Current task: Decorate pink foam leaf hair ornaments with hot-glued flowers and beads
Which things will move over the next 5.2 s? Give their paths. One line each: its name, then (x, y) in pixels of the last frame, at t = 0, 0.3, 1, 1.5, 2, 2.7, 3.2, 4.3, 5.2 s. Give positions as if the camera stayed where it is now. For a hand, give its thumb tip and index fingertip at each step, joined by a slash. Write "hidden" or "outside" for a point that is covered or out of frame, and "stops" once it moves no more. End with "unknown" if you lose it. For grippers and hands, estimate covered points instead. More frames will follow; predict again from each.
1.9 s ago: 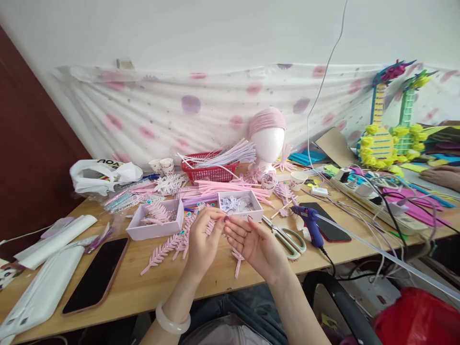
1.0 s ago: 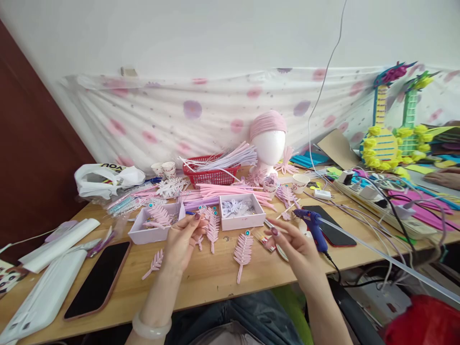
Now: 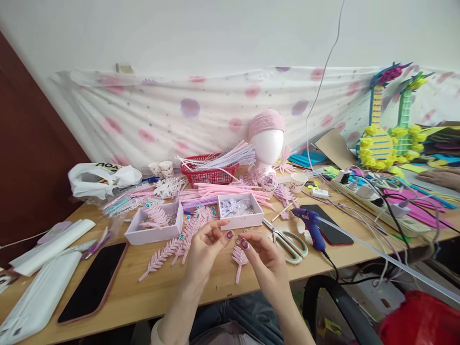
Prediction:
left hand: (225, 226)/(224, 224) (232, 227)/(234, 230) (247, 249)/(257, 241) (230, 242)/(236, 234) (231, 240)/(230, 227) (234, 239)/(226, 226) (220, 238)/(221, 228) (256, 236)/(258, 236) (210, 186)/(225, 169)
right hand: (243, 241)/(237, 239) (239, 247)/(234, 238) (258, 236)/(246, 238) (244, 246)/(237, 239) (251, 238)/(246, 232) (237, 238)/(236, 228) unknown

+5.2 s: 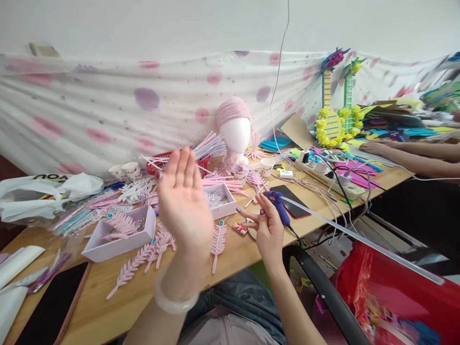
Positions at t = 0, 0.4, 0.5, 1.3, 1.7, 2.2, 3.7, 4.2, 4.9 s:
pink leaf ornament with blue gem: (218, 241) (218, 241) (218, 241) (219, 241) (218, 242) (186, 249) (191, 233) (204, 230) (211, 233)
left hand: (167, 184)/(182, 164) (316, 189)/(331, 197) (293, 193)/(307, 199) (207, 266)/(210, 271) (200, 264)/(203, 269) (151, 260)/(158, 262) (198, 269)/(196, 261) (190, 239)/(197, 256) (201, 238)/(203, 258)

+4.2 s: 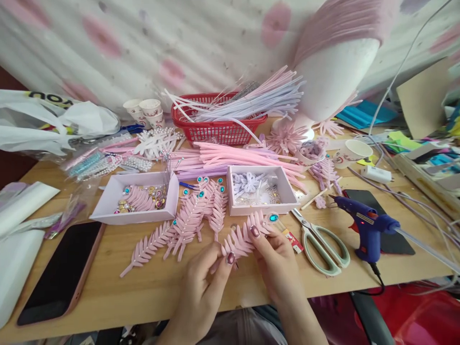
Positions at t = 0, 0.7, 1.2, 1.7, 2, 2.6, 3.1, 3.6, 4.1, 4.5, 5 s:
pink leaf ornament with blue gem: (246, 238) (255, 242) (259, 246) (260, 245) (259, 241) stops
blue hot glue gun: (367, 223) (367, 223) (367, 223) (404, 231) (384, 281) (314, 261) (313, 260) (312, 260) (310, 259) stops
left hand: (229, 254)/(232, 273) (243, 254)/(239, 276) (239, 255)/(237, 244) (262, 283)/(263, 254) (269, 297)/(265, 265) (264, 288)/(263, 270) (262, 285)/(263, 270) (260, 281)/(262, 270) (260, 283)/(262, 272) (259, 281)/(263, 273) (256, 279)/(264, 276)
right hand: (250, 231)/(239, 230) (249, 237)/(250, 244) (381, 267)/(386, 276) (368, 223)/(366, 231) (350, 277)/(339, 286) (295, 258)/(308, 271) (292, 256)/(305, 271) (292, 259)/(307, 270) (291, 262)/(291, 261) (290, 262)/(294, 264) (290, 264)/(301, 271)

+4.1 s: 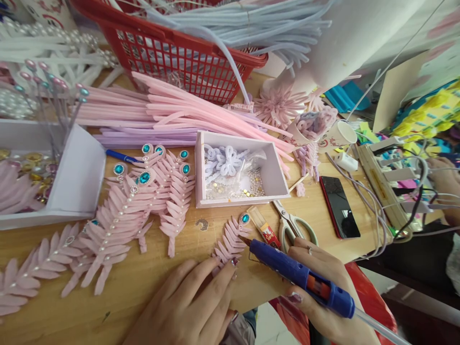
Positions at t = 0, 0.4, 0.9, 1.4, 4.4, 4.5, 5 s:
blue hot glue gun: (300, 274) (300, 275) (300, 281) (300, 282) (348, 212) stops
left hand: (232, 304)/(234, 282) (231, 301)/(235, 282) (228, 299)/(236, 285) (225, 299)/(233, 287) (223, 302)/(232, 272) (220, 309)/(233, 273) (224, 320)/(233, 272)
right hand: (285, 294)/(274, 271) (283, 294)/(276, 275) (286, 300)/(286, 286) (285, 303)/(289, 288) (308, 215)/(303, 234) (289, 181)/(273, 188) (263, 168)/(258, 177)

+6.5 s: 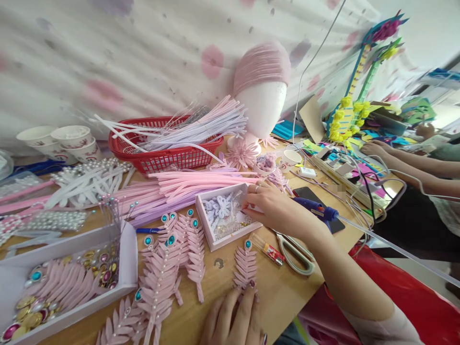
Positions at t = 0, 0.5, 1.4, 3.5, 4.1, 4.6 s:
right hand: (244, 207)/(245, 213) (243, 205)/(247, 214) (254, 254)/(249, 257) (248, 217)/(245, 221) (255, 261)/(249, 262) (267, 261)/(253, 262)

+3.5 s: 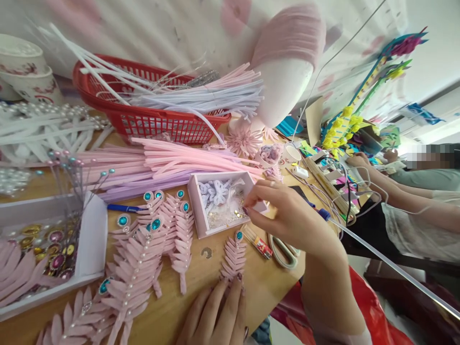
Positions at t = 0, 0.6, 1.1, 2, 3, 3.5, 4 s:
right hand: (249, 209)/(246, 212) (246, 254)/(241, 256) (263, 257)/(246, 256) (273, 258)/(254, 255) (241, 203)/(237, 208) (246, 264)/(241, 265) (251, 262)/(244, 260)

